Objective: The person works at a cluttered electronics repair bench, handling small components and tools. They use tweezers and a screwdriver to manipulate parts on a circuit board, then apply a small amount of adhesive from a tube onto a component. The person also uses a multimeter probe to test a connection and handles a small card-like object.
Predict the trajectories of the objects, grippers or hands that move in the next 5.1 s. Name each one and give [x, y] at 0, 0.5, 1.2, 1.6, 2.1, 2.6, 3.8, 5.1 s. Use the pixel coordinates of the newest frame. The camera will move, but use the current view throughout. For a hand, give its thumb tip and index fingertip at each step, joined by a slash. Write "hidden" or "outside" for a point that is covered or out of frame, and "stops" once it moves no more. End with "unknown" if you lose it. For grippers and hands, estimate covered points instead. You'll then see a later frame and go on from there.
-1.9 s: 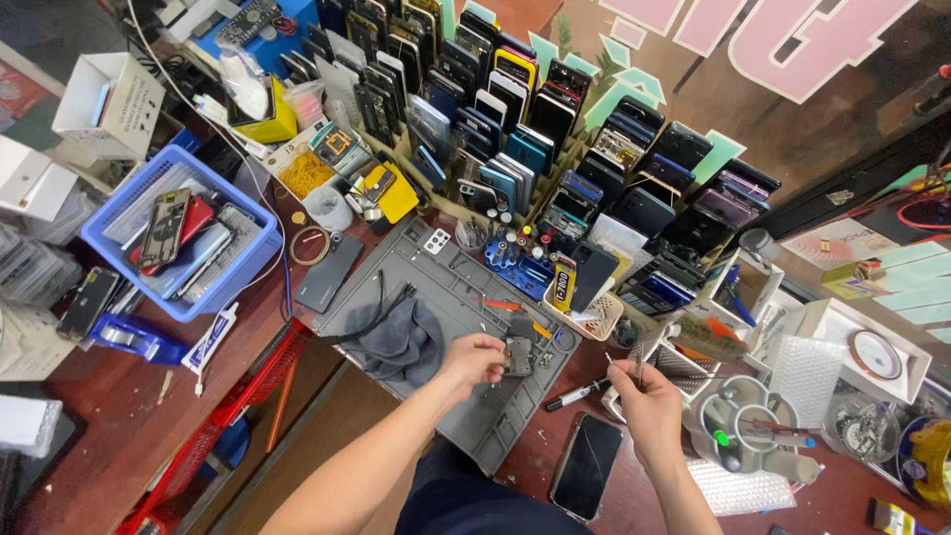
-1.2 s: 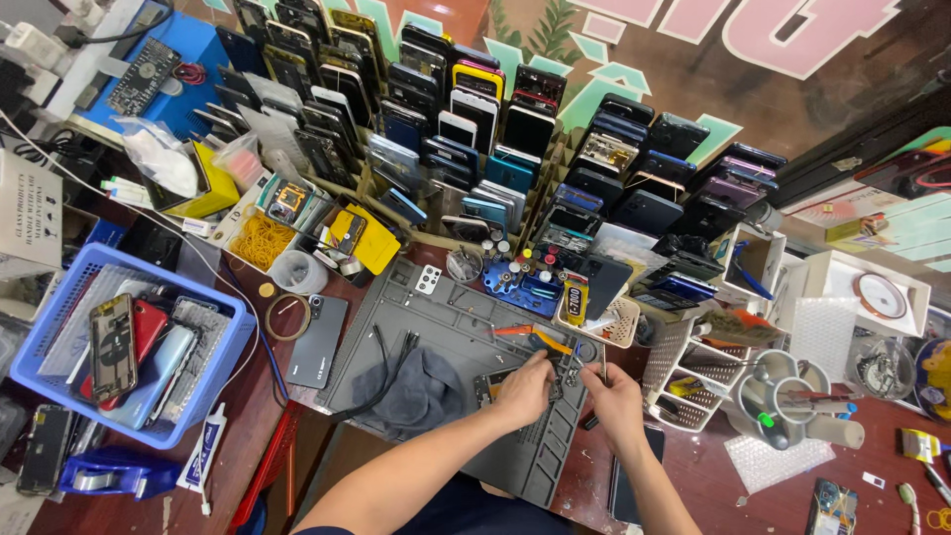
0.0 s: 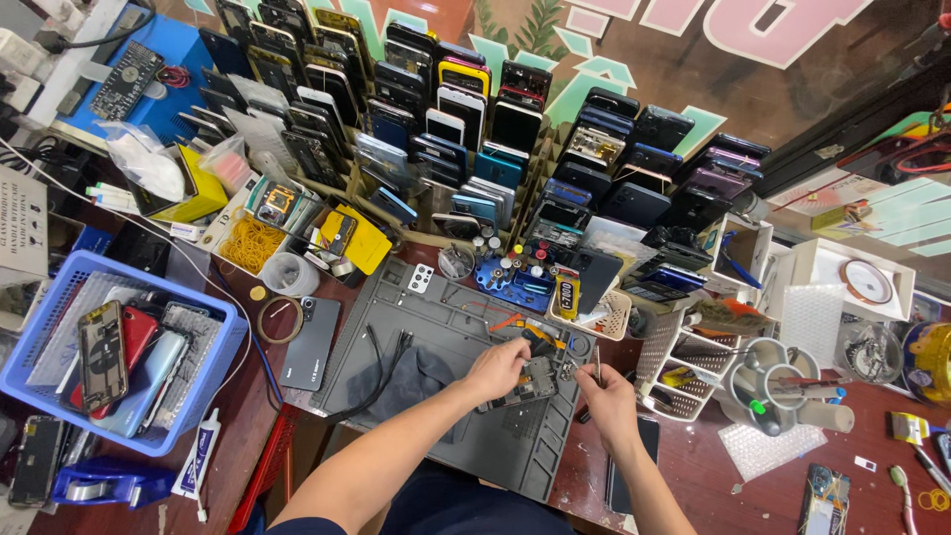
metal tweezers: [597, 364] [602, 368] [604, 373] [600, 374] [598, 369] [594, 367] [768, 446] outside
left hand: [521, 362]/[524, 356] [523, 399]/[536, 386] [530, 390]/[538, 383] [521, 413]/[535, 402] [523, 381]/[526, 378] [457, 305]/[458, 303] [733, 448]/[733, 455] [746, 399]/[749, 373]
right hand: [579, 372]/[576, 375] [583, 373]/[579, 376] [585, 382]/[581, 384] [582, 382]/[578, 383] [580, 378]/[577, 380] [575, 377]/[573, 378] [752, 457]/[745, 451] outside/[913, 444]

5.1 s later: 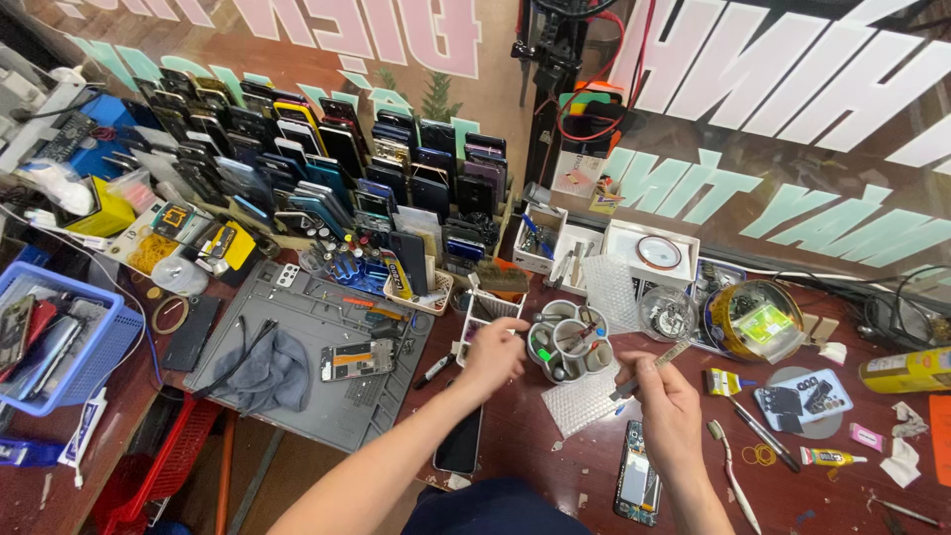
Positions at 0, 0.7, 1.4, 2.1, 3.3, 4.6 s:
metal tweezers: [654, 366] [594, 367] [594, 366] [650, 375] [748, 460] [911, 486]
tiny phone component: hidden hidden hidden hidden [684, 445] [837, 478]
left hand: [518, 346]/[527, 326] [443, 293]/[444, 296] [446, 290]/[452, 291] [502, 370]/[502, 373] [670, 444]/[673, 439] [817, 477]/[814, 467]
right hand: [647, 364]/[621, 360] [586, 364]/[567, 365] [584, 362]/[568, 364] [645, 369]/[621, 369] [716, 451]/[711, 440] [869, 480]/[856, 470]

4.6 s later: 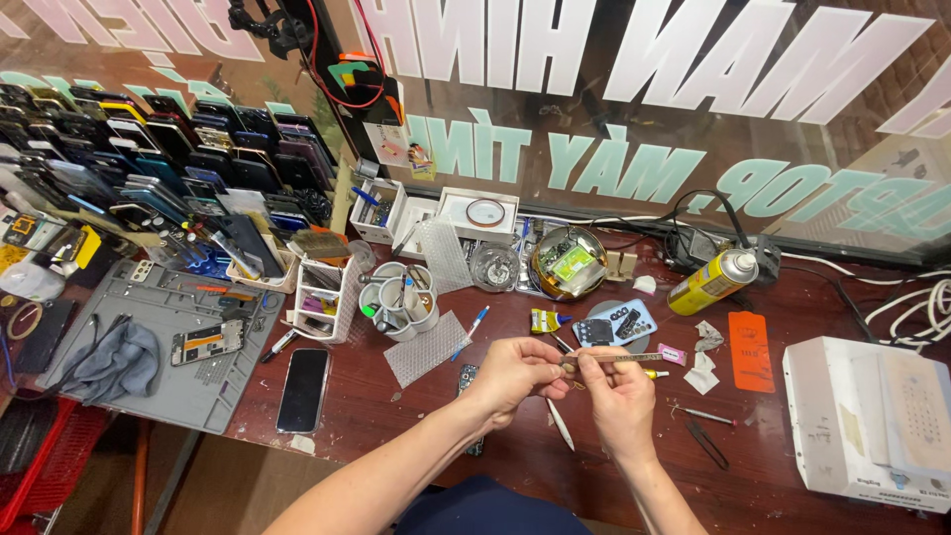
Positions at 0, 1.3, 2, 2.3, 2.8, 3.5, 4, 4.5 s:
metal tweezers: [617, 358] [632, 352] [620, 352] [618, 351] [626, 350] [620, 354] [620, 357] [642, 356]
tiny phone component: [569, 364] [576, 345] [571, 348] [571, 348] [573, 341] [572, 343] [572, 346] [578, 348]
left hand: [557, 367]/[558, 360] [566, 346]/[569, 337] [564, 351]/[567, 342] [564, 350]/[566, 340] [564, 345]/[566, 330] [565, 346]/[564, 336] [562, 351]/[567, 340] [566, 353]/[571, 345]
right hand: [586, 359]/[580, 353] [599, 343]/[593, 338] [587, 347]/[584, 343] [587, 347]/[583, 343] [596, 345]/[594, 339] [587, 349]/[585, 342] [588, 350]/[587, 344] [612, 347]/[607, 342]

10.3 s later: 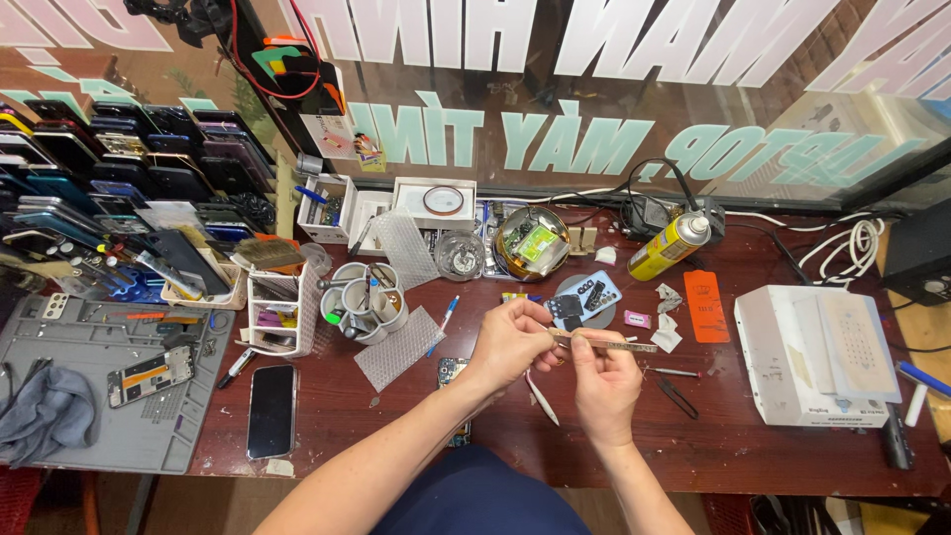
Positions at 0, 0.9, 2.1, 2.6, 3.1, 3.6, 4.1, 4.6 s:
metal tweezers: [609, 345] [624, 336] [569, 334] [549, 334] [551, 327] [549, 328] [555, 328] [557, 324]
tiny phone component: [559, 336] [562, 343] [536, 346] [525, 339] [527, 335] [527, 337] [531, 342] [522, 341]
left hand: [554, 335]/[552, 319] [550, 333]/[551, 323] [531, 348]/[530, 353] [522, 343]/[518, 347] [521, 340]/[522, 345] [522, 339]/[523, 343] [526, 344]/[525, 347] [516, 343]/[516, 342]
right hand: [578, 339]/[578, 333] [594, 335]/[583, 330] [554, 338]/[548, 345] [531, 343]/[529, 328] [539, 339]/[532, 329] [535, 337]/[531, 332] [536, 344]/[535, 321] [536, 341]/[536, 322]

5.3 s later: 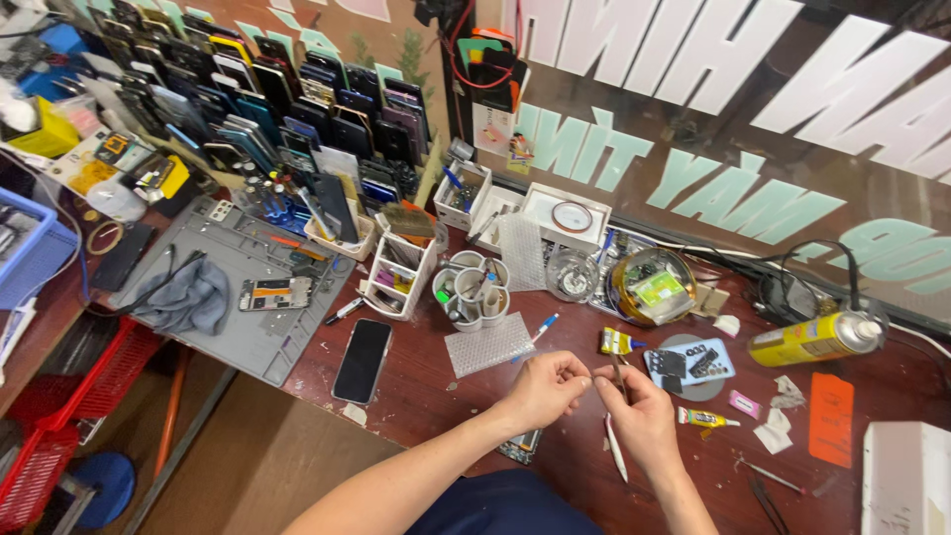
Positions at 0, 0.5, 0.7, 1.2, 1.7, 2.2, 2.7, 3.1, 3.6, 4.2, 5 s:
metal tweezers: [618, 374] [593, 346] [590, 349] [589, 364] [651, 420] outside outside outside outside outside outside
tiny phone component: [593, 377] hidden hidden hidden hidden hidden hidden hidden hidden hidden outside
small white plastic bottle: hidden hidden hidden hidden hidden [692, 473] [869, 534] outside outside outside outside
left hand: [587, 381]/[584, 382] [427, 293]/[426, 281] [417, 281]/[415, 278] [448, 280]/[448, 282] [458, 254]/[447, 256] [660, 437]/[659, 438] [811, 505]/[810, 501] outside outside outside outside
right hand: [599, 382]/[596, 376] [573, 353]/[573, 351] [569, 356]/[570, 354] [570, 369]/[570, 369] [630, 415]/[627, 415] outside outside outside outside outside outside

